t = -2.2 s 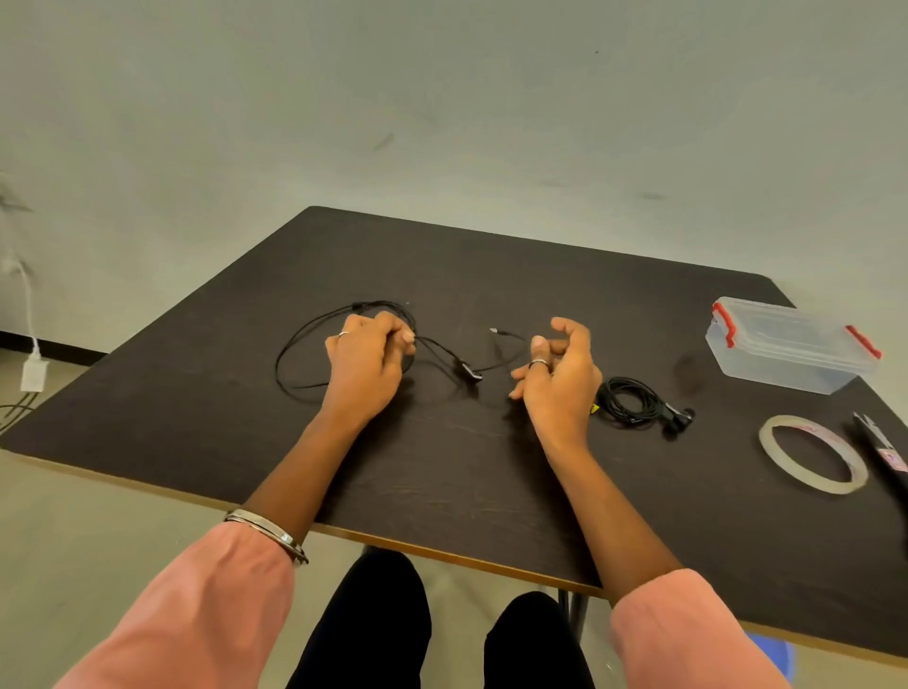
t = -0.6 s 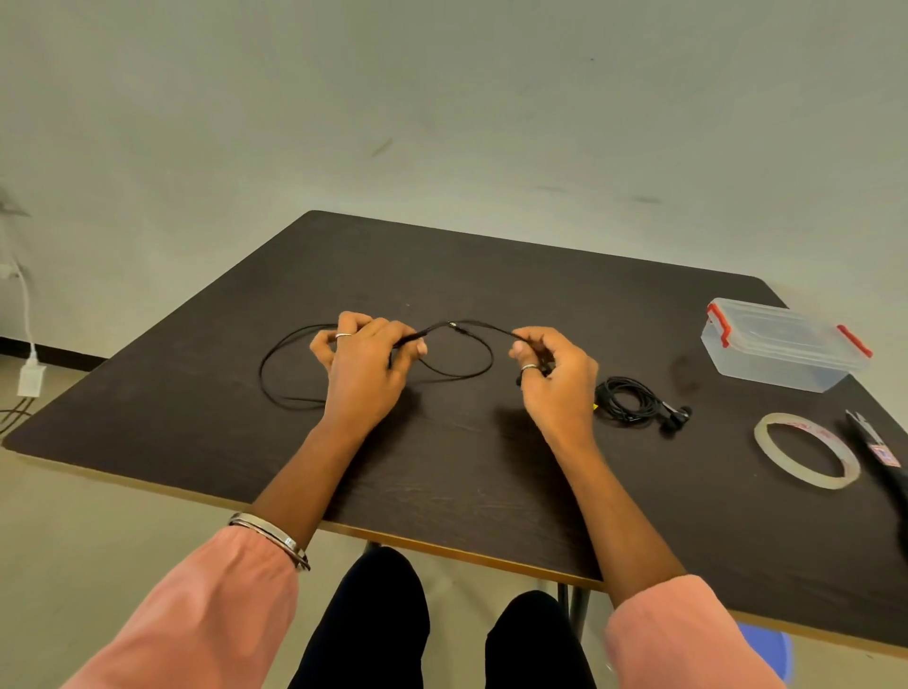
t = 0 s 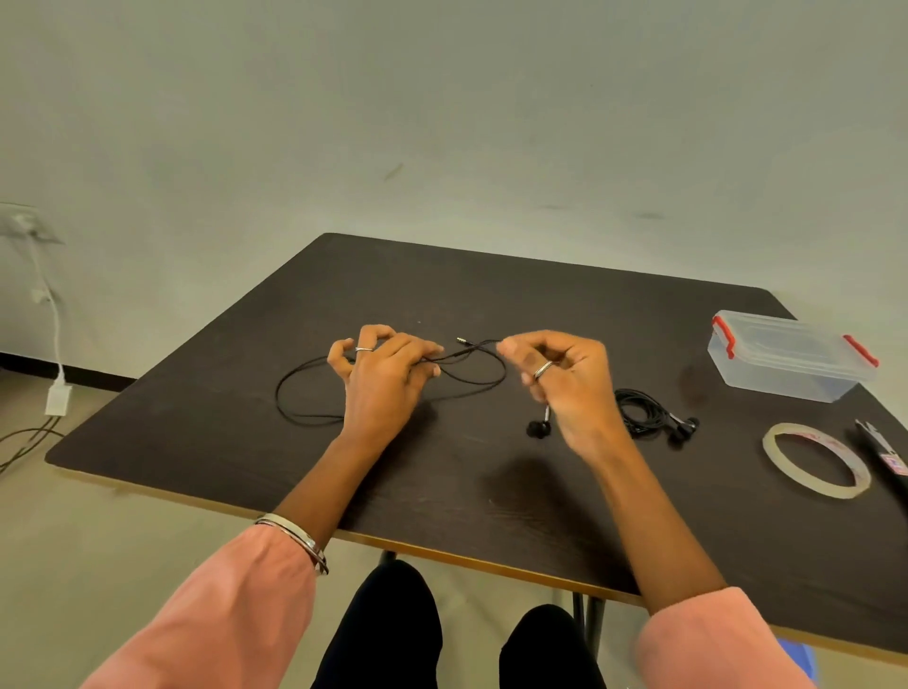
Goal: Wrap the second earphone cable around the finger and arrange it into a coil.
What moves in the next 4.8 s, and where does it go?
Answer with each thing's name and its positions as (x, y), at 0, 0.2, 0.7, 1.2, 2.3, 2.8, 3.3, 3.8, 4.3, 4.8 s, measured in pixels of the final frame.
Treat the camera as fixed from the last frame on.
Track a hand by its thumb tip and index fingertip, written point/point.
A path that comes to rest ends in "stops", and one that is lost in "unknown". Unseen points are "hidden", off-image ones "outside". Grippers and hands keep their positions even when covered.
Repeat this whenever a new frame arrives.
black earphones with straight plug: (451, 364) (480, 358) (480, 310) (443, 340) (445, 330) (450, 333) (448, 351) (452, 375) (466, 368) (457, 373)
left hand: (433, 362)/(436, 350) (396, 363)/(392, 326) (458, 283)/(474, 303) (464, 196)/(465, 197) (466, 176)/(472, 162) (389, 190)/(398, 213) (444, 191)/(438, 226) (405, 195)/(407, 236) (406, 234)/(407, 278) (410, 191)/(415, 234)
right hand: (508, 339)/(500, 347) (581, 284)/(559, 307) (627, 196)/(601, 221) (474, 279)/(480, 225) (469, 216)/(474, 190) (572, 232)/(555, 219) (493, 202)/(476, 209) (489, 279)/(509, 256) (572, 204)/(549, 199) (453, 284)/(489, 202)

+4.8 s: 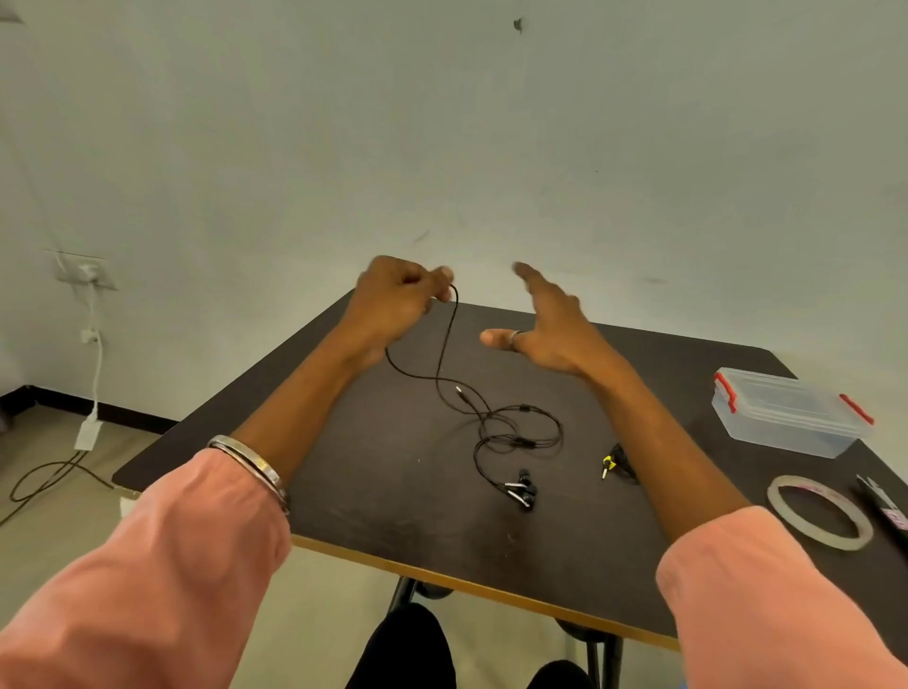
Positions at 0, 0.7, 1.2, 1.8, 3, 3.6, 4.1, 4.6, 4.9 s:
black earphones with straight plug: (482, 415) (505, 418) (498, 415) (478, 428) (480, 424) (479, 431) (485, 436) (493, 430) (491, 429)
left hand: (448, 262)/(450, 296) (450, 321)/(447, 355) (452, 352)/(456, 379) (453, 379)/(470, 385) (443, 367)/(462, 360) (416, 362)/(422, 344) (445, 388)/(441, 356) (474, 411)/(495, 381) (465, 384)/(487, 381)
right hand: (480, 337)/(511, 270) (537, 347)/(566, 288) (518, 332)/(510, 340) (480, 371)/(468, 375) (483, 378)/(468, 369) (433, 399)/(434, 397) (451, 387)/(461, 391) (484, 370)/(487, 374) (482, 360)/(488, 371)

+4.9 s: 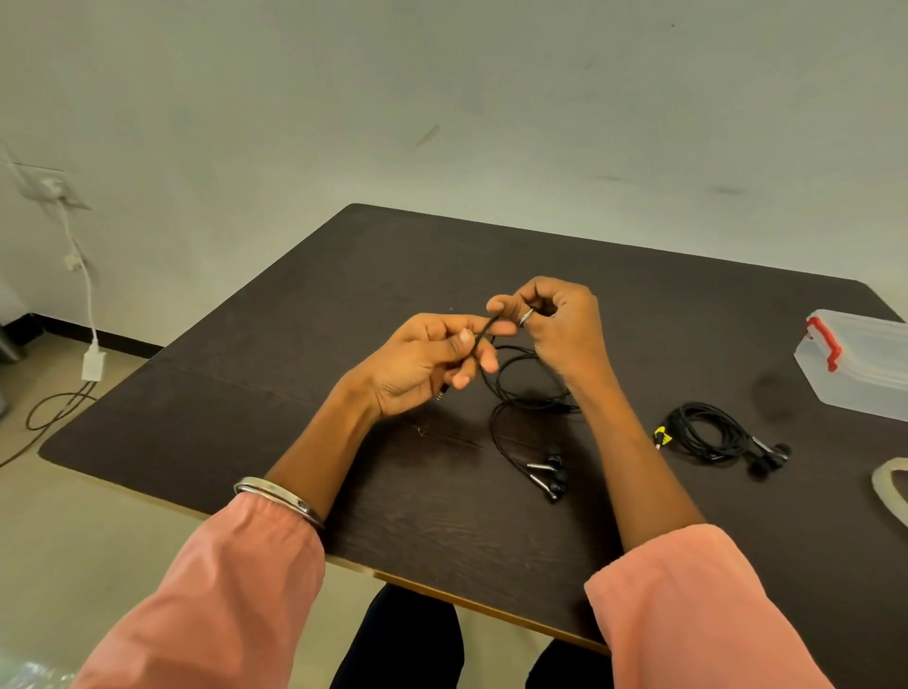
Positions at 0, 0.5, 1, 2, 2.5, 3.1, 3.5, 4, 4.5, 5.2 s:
black earphones with straight plug: (511, 392) (483, 377) (489, 393) (497, 379) (478, 385) (472, 387) (467, 376) (505, 389) (501, 371) (446, 361)
left hand: (479, 335)/(508, 331) (390, 277)/(424, 267) (422, 304)/(434, 290) (419, 290)/(446, 298) (407, 307)/(425, 299) (395, 307)/(409, 298) (392, 308)/(405, 296) (466, 328)/(496, 334) (447, 300)/(482, 302) (386, 282)/(406, 273)
right hand: (502, 301)/(510, 316) (443, 356)/(436, 357) (445, 347)/(445, 346) (522, 319)/(504, 319) (429, 393)/(435, 393) (443, 383)/(449, 395) (468, 372)/(476, 387) (482, 319)/(482, 316) (517, 299)/(507, 292) (450, 367)/(449, 371)

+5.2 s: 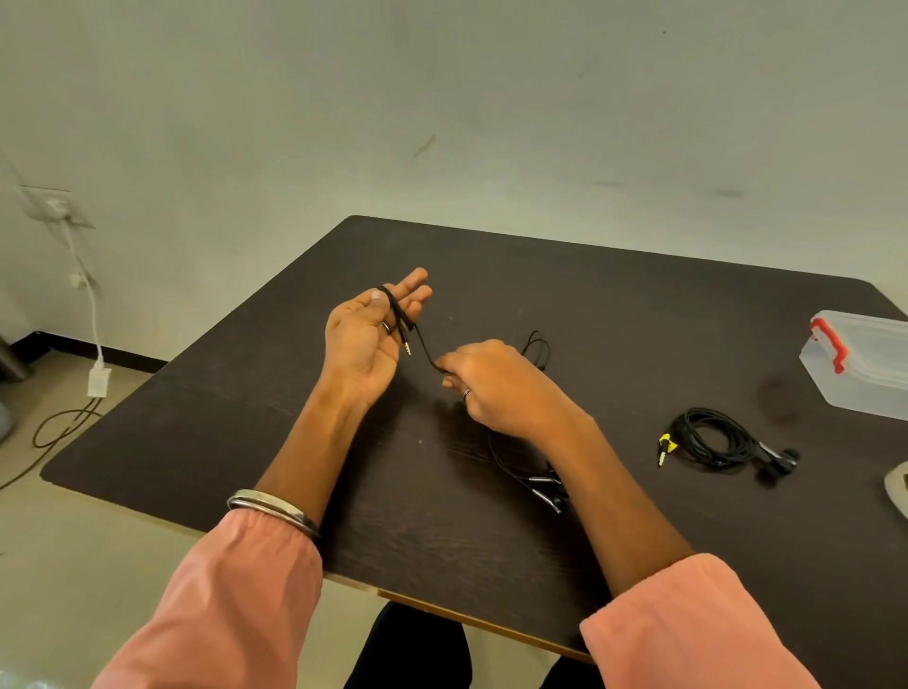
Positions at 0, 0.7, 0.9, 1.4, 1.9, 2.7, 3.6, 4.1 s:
black earphones with straight plug: (447, 372) (492, 384) (497, 375) (490, 361) (468, 354) (470, 335) (462, 396) (498, 355)
left hand: (385, 294)/(405, 285) (458, 339)/(478, 327) (472, 348)/(488, 325) (444, 308)/(471, 334) (377, 280)/(407, 277) (373, 282)/(405, 278) (417, 313)/(430, 288) (458, 338)/(467, 314)
right hand: (451, 378)/(450, 381) (477, 320)/(475, 319) (524, 289)/(521, 280) (530, 298)/(523, 293) (473, 331)/(470, 332) (534, 308)/(518, 295) (449, 368)/(448, 371) (515, 310)/(496, 296)

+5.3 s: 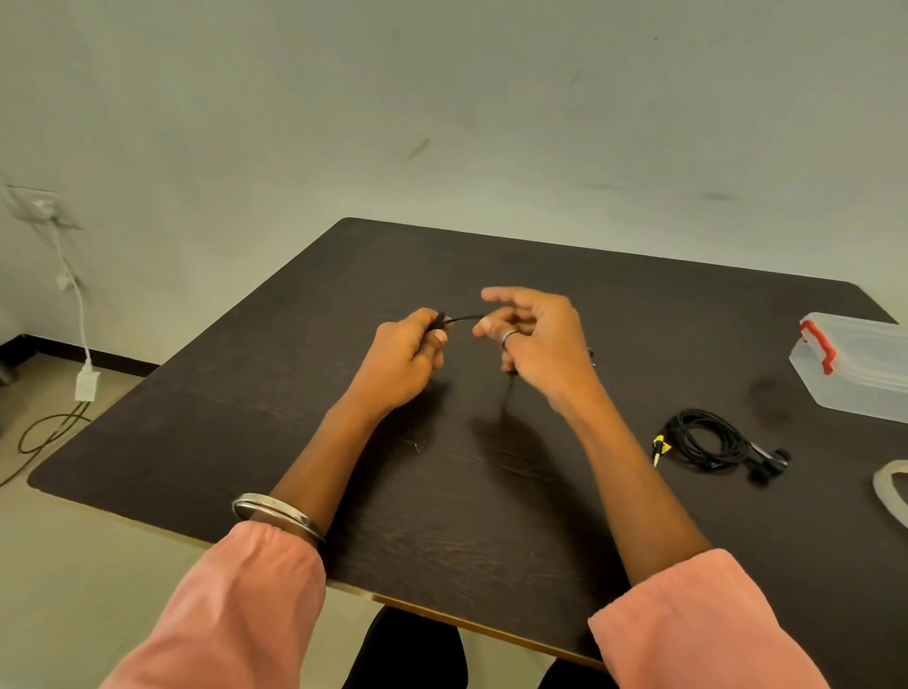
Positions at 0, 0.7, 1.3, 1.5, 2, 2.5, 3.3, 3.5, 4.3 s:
black earphones with straight plug: (457, 324) (433, 330) (414, 332) (432, 338) (475, 361) (464, 351) stops
left hand: (436, 328)/(448, 327) (395, 287)/(435, 286) (404, 310)/(422, 300) (437, 325)/(453, 324) (476, 330)/(494, 364) (456, 312)/(463, 336) (453, 308)/(471, 334) (452, 308)/(466, 334) (456, 312)/(475, 340)
right hand: (490, 320)/(487, 293) (454, 387)/(454, 391) (445, 377)/(449, 381) (446, 349)/(457, 344) (512, 321)/(493, 319) (492, 322)/(476, 319) (475, 336)/(464, 329) (479, 338)/(488, 277) (475, 342)/(466, 337)

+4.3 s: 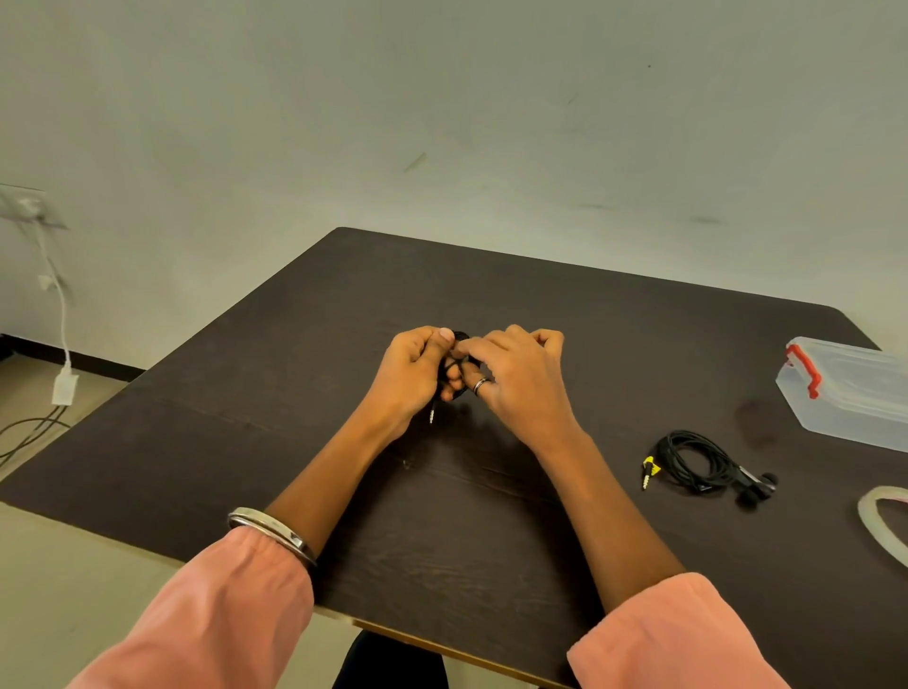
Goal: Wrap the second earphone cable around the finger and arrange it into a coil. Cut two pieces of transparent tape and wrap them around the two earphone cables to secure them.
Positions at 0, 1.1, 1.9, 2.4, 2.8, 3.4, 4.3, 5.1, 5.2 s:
black earphones with straight plug: (454, 365) (458, 364) (435, 359) (453, 368) (470, 381) (574, 456) (566, 450) stops
left hand: (448, 327)/(466, 356) (442, 327)/(460, 347) (413, 312)/(430, 337) (440, 318)/(458, 343) (451, 335)/(466, 364) (561, 409)/(562, 413) (533, 392)/(536, 384) (815, 374)/(822, 376) (833, 374)/(828, 370)
right hand: (467, 358)/(458, 352) (466, 340)/(454, 336) (509, 395)/(462, 377) (444, 371)/(457, 324) (497, 394)/(487, 365) (596, 437)/(607, 420) (627, 447)/(608, 444) outside outside

